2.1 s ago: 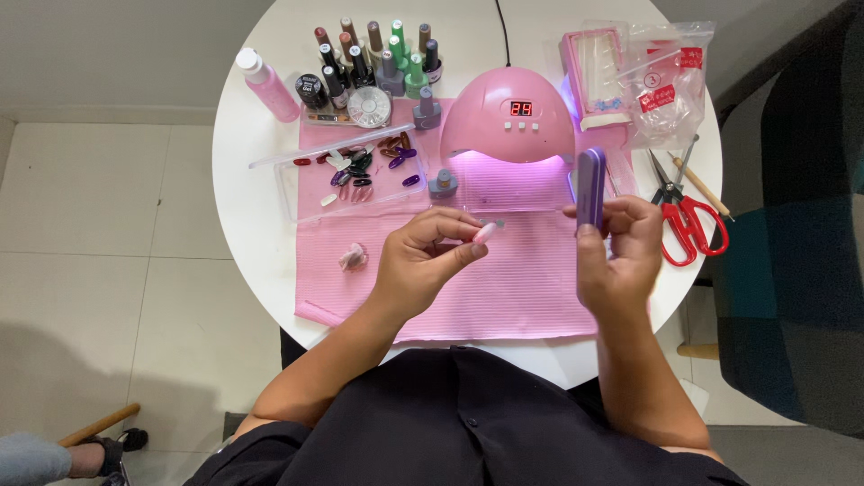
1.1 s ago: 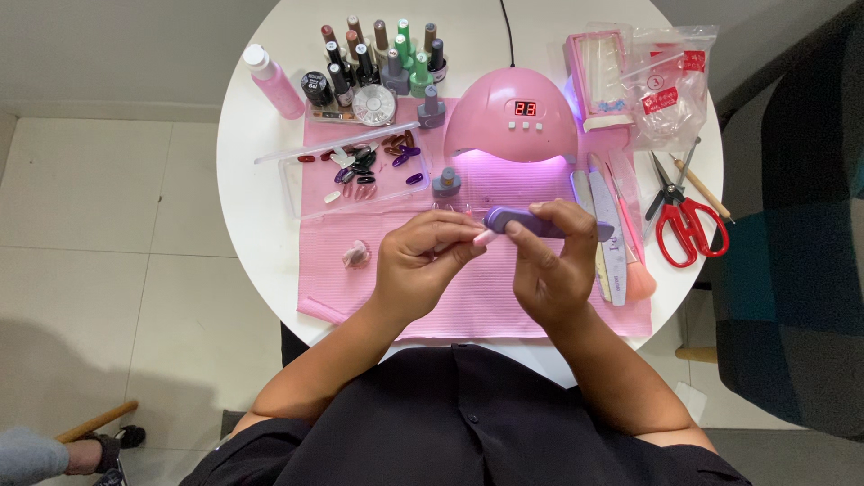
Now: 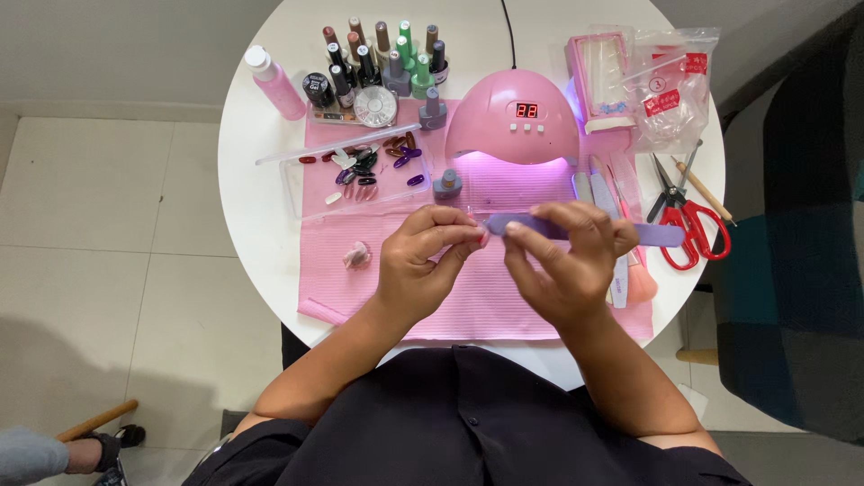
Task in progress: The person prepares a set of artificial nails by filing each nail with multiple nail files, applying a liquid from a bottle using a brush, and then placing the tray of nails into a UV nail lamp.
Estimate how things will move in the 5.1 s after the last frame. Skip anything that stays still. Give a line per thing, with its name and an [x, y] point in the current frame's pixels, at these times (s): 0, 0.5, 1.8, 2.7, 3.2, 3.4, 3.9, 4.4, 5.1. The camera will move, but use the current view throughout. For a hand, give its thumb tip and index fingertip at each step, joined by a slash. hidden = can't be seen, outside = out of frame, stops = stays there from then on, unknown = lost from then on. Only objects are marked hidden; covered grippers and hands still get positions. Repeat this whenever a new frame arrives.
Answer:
purple nail buffer file: [583, 231] [580, 250] [567, 219] [557, 227] [555, 223] [588, 193] [603, 202] [566, 228] [540, 260]
right hand: [513, 224]/[508, 230] [496, 264]/[488, 269] [517, 219]/[506, 228] [490, 251]/[480, 264] [495, 258]/[478, 268] [531, 212]/[519, 213] [536, 220]/[516, 217] [546, 221]/[554, 209] [486, 265]/[470, 272]

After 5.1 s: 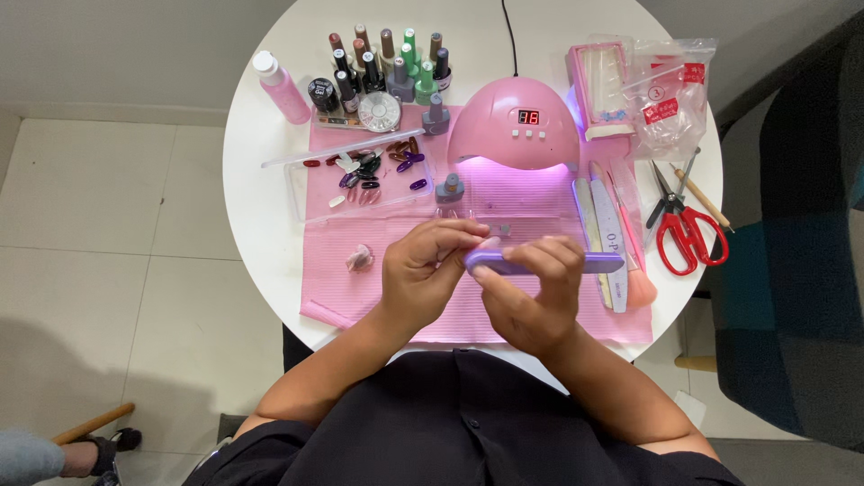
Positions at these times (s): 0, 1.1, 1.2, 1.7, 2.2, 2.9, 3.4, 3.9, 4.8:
purple nail buffer file: [544, 262] [611, 222] [603, 219] hidden [562, 237] [685, 220] [602, 252] [590, 256] [590, 256]
right hand: [491, 267]/[476, 273] [511, 253]/[491, 256] [507, 254]/[482, 256] [523, 235]/[498, 238] [481, 253]/[475, 259] [641, 190]/[659, 182] [561, 221]/[571, 212] [588, 229]/[596, 226] [579, 226]/[580, 225]

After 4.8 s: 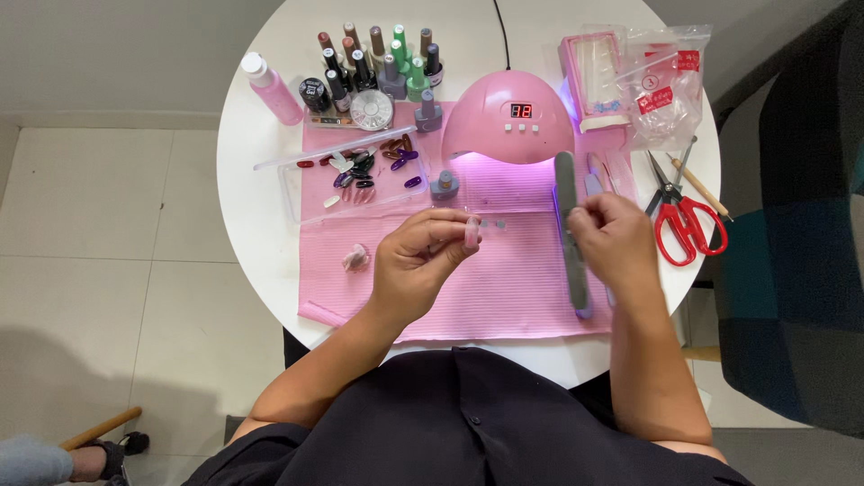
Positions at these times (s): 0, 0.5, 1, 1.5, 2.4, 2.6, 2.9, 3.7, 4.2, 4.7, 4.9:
white and gray nail file: [571, 232] [571, 223] [484, 250] [499, 240] [534, 244] [534, 241] [545, 236] [547, 238] [522, 240] [544, 222] [525, 235]
left hand: [478, 242]/[475, 232] [475, 245]/[471, 232] [471, 246]/[469, 232] [470, 244]/[472, 234] [459, 230]/[471, 234] [460, 232]/[470, 230] [465, 232]/[475, 232] [462, 234]/[470, 235] [469, 240]/[471, 235] stops
right hand: [573, 219]/[574, 218] [579, 210]/[588, 211] [484, 250]/[476, 236] [484, 249]/[465, 258] [504, 258]/[479, 253] [502, 255]/[485, 247] [489, 247]/[491, 230] [495, 238]/[500, 238] [490, 234]/[493, 228] [516, 218]/[512, 223] [482, 249]/[475, 259]

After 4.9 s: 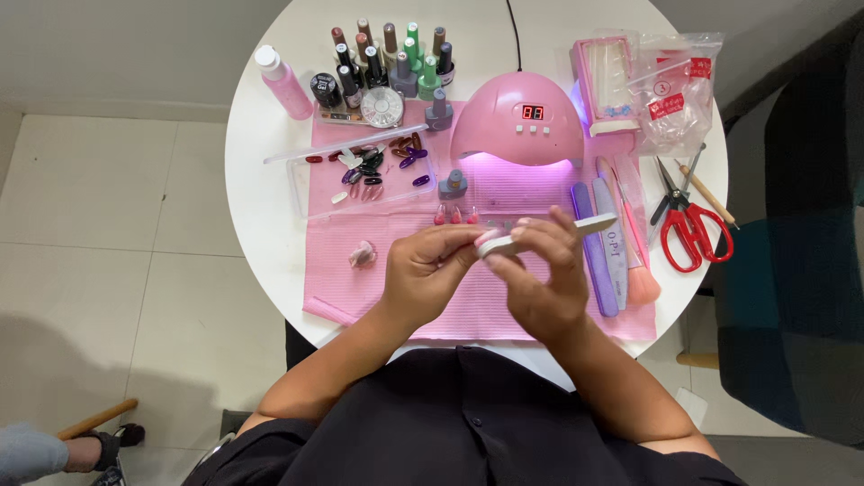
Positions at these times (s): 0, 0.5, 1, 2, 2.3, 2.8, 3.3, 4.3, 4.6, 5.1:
white and gray nail file: [547, 235] [562, 240] [581, 239] [602, 243] stops
clear artificial nail on pink holder: [486, 238] [489, 236] [488, 233] [463, 214] [442, 201] [428, 188] [431, 190] [435, 195] [434, 196] [446, 201]
gray polish cap with brush: [454, 177] [454, 177] [454, 177] [454, 177] [454, 177] [457, 179] [468, 168] [470, 169] [475, 164] [514, 168]
left hand: [485, 243]/[488, 235] [481, 241]/[487, 239] [479, 239]/[487, 239] [464, 222]/[459, 213] [445, 204]/[445, 198] [431, 198]/[426, 193] [433, 196]/[430, 193] [439, 200]/[432, 193] [436, 200]/[429, 193] [449, 206]/[447, 201]
right hand: [495, 248]/[488, 259] [494, 262]/[473, 271] [510, 255]/[479, 262] [585, 204]/[594, 203] [569, 198]/[575, 195] [445, 194]/[457, 172] [454, 178]/[464, 170] [459, 178]/[467, 169] [463, 174]/[472, 159] [509, 175]/[522, 144]

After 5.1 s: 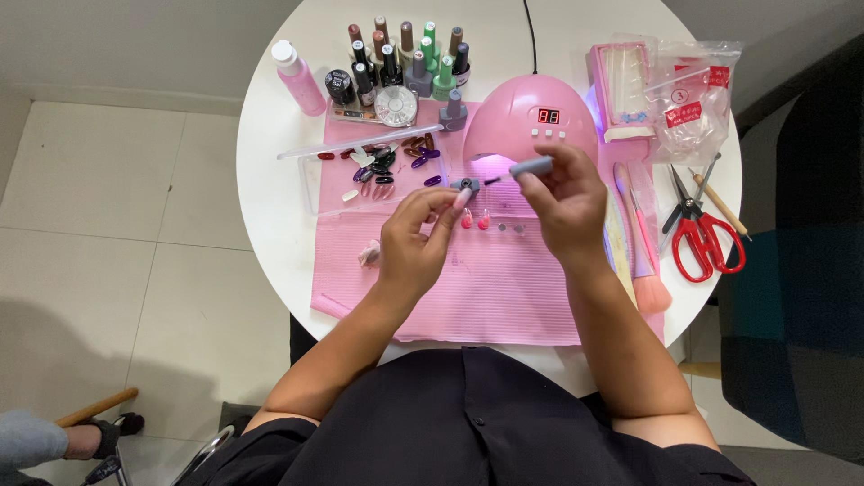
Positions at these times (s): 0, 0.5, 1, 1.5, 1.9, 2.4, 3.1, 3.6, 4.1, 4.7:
clear artificial nail on pink holder: [462, 198] [497, 238] stops
gray polish cap with brush: [531, 167] [573, 228] [551, 221] [546, 223] [547, 215] [585, 216] [568, 214] [607, 254] [555, 248] [552, 245]
left hand: [465, 204]/[463, 198] [486, 235]/[495, 229] [484, 227]/[490, 220] [481, 229]/[488, 221] [482, 229]/[490, 224] [490, 235]/[494, 225] [490, 235]/[496, 228] [496, 236]/[493, 230] stops
right hand: [526, 174]/[541, 143] [558, 233]/[599, 188] [539, 232]/[569, 183] [533, 233]/[561, 186] [535, 223]/[559, 183] [571, 220]/[613, 179] [549, 220]/[590, 186] [600, 265]/[616, 239] [549, 249]/[568, 241] [542, 246]/[562, 238]

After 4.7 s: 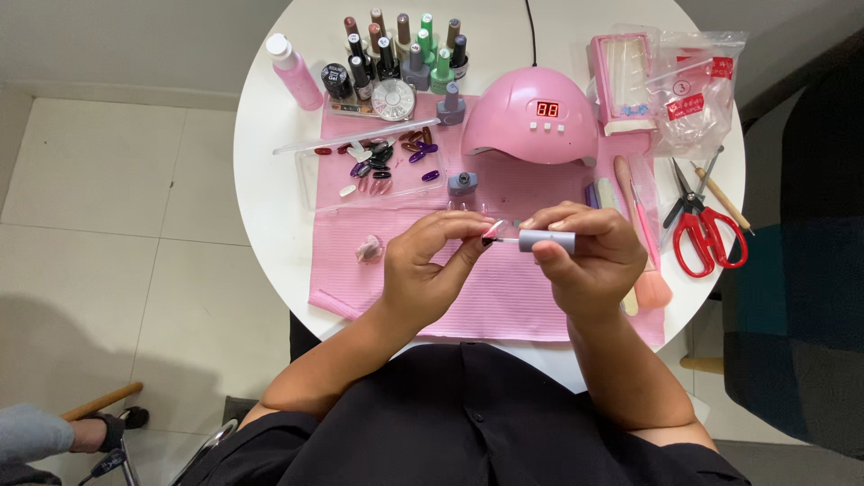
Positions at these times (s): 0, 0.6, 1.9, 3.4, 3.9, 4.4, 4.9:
clear artificial nail on pink holder: [491, 231] [490, 231] [488, 229] [423, 199] [429, 200] [495, 227] [507, 230]
gray polish cap with brush: [544, 242] [581, 238] [564, 228] [478, 167] [463, 174] stops
left hand: [492, 235]/[491, 228] [492, 235]/[491, 228] [490, 234]/[491, 226] [427, 203]/[424, 196] [432, 204]/[430, 199] [493, 234]/[488, 222] [508, 239]/[504, 225]
right hand: [536, 243]/[557, 234] [575, 241]/[593, 229] [557, 234]/[579, 224] [465, 167]/[475, 152] [453, 182]/[461, 154] [491, 240]/[498, 226] [502, 236]/[509, 229]

